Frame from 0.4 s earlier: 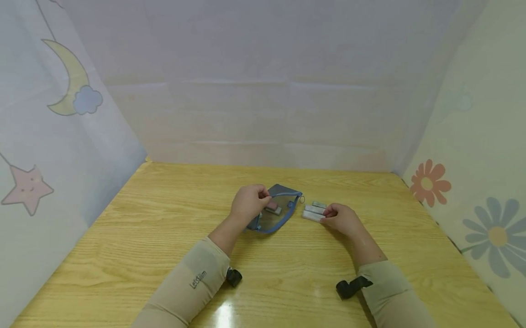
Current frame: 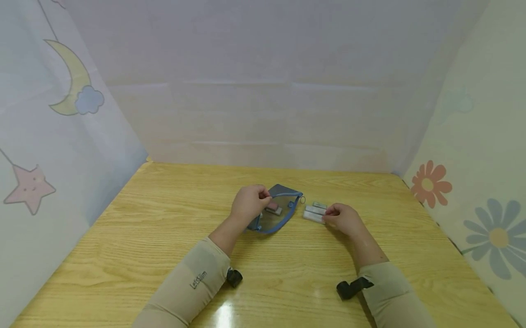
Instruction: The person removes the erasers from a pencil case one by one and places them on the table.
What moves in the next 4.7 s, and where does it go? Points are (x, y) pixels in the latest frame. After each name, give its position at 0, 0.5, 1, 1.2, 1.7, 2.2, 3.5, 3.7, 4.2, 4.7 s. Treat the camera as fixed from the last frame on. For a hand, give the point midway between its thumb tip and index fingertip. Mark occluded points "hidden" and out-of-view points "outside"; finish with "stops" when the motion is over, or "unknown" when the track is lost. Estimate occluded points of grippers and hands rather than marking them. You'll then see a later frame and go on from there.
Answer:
right hand: (331, 216) (322, 209) (307, 206) (303, 207) (294, 208) (287, 210) stops

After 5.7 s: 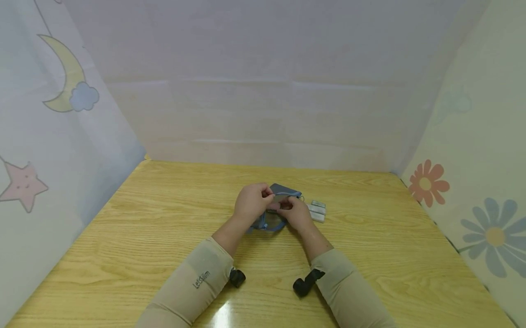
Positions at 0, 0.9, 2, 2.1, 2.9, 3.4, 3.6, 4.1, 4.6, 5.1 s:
pink eraser: (275, 206) (279, 203) (310, 196) (313, 196) (332, 198) (336, 204) (335, 207) stops
right hand: (284, 207) (289, 203) (322, 197) (325, 197) (344, 199) (349, 204) stops

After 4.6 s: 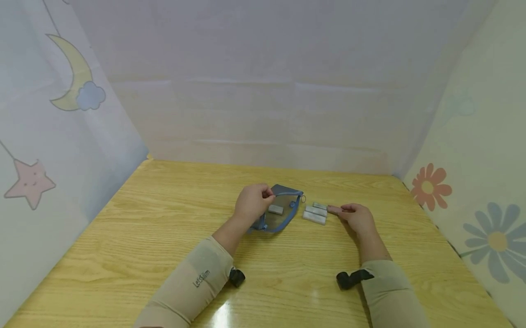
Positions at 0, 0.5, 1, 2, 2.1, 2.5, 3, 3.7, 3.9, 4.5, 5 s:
right hand: (346, 210) (349, 207) (339, 203) (302, 208) (299, 209) (292, 210) (290, 212) (288, 214) stops

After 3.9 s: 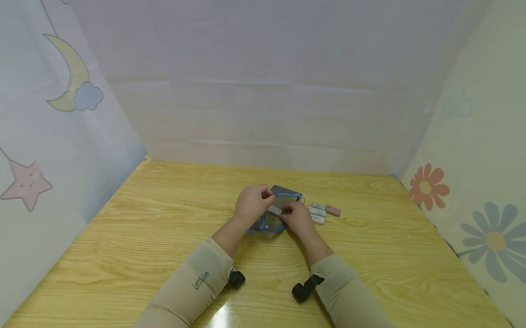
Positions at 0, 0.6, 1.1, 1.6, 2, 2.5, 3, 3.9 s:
light grey eraser: (275, 210) (275, 210) (275, 210) (276, 210) (278, 209) (278, 207) (289, 204) (314, 201)
right hand: (286, 214) (283, 214) (284, 215) (287, 211) (288, 209) (290, 207) (302, 206) (325, 203)

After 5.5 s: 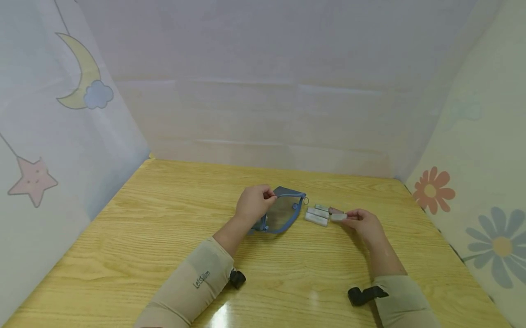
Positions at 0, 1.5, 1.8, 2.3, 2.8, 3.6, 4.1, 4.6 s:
right hand: (350, 218) (350, 220) (350, 220) (351, 218) (346, 208) (320, 206) (299, 212) (287, 216)

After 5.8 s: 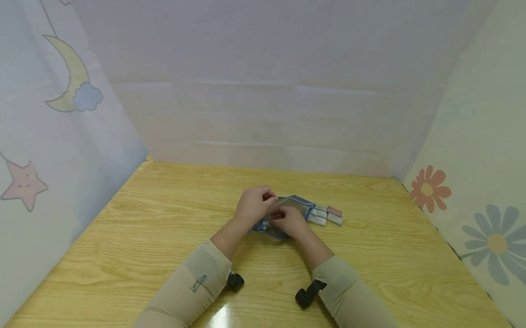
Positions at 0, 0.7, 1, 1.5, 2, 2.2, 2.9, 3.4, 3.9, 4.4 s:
small white eraser: hidden (265, 224) (264, 224) (265, 223) (268, 220) (274, 217) (307, 211) (325, 213) (331, 218) (333, 225)
right hand: (275, 219) (272, 225) (272, 225) (273, 224) (278, 221) (284, 218) (317, 214) (336, 213) (344, 219) (344, 225)

